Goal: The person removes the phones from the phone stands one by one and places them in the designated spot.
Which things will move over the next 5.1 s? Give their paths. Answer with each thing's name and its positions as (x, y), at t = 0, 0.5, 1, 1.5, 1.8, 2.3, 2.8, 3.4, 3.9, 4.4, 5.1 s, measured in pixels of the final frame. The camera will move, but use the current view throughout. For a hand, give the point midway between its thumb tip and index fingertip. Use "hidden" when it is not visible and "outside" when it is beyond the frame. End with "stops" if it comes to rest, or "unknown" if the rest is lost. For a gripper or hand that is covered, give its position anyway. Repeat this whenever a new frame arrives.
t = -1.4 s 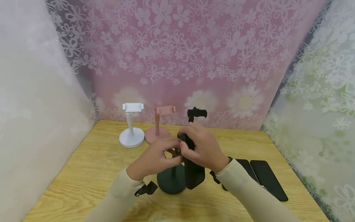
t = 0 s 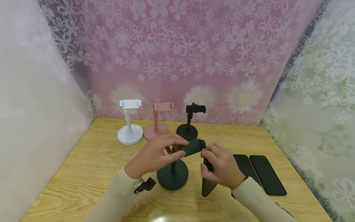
black smartphone: (209, 178) (206, 173) (206, 171) (207, 171) (207, 171) (209, 171) stops
dark green phone stand: (174, 165) (173, 165) (173, 164) (172, 164) (172, 164) (171, 164) (172, 165) (171, 163) (169, 163) (168, 162) (191, 155)
left hand: (190, 150) (190, 149) (190, 149) (190, 148) (190, 149) (190, 148) (191, 151) (185, 150) (182, 149) (180, 146) (173, 135)
right hand: (205, 158) (197, 152) (195, 151) (195, 154) (195, 153) (198, 154) (203, 132) (197, 141) (194, 144) (190, 141) (215, 126)

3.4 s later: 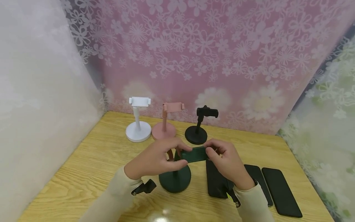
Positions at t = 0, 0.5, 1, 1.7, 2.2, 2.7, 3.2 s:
dark green phone stand: (176, 169) (175, 169) (174, 168) (199, 164) (237, 138) (235, 135) (232, 129)
left hand: (193, 157) (190, 156) (188, 153) (182, 140) (185, 146) (184, 159) (186, 161)
right hand: (207, 148) (203, 151) (199, 148) (229, 135) (278, 126) (269, 126) (259, 120)

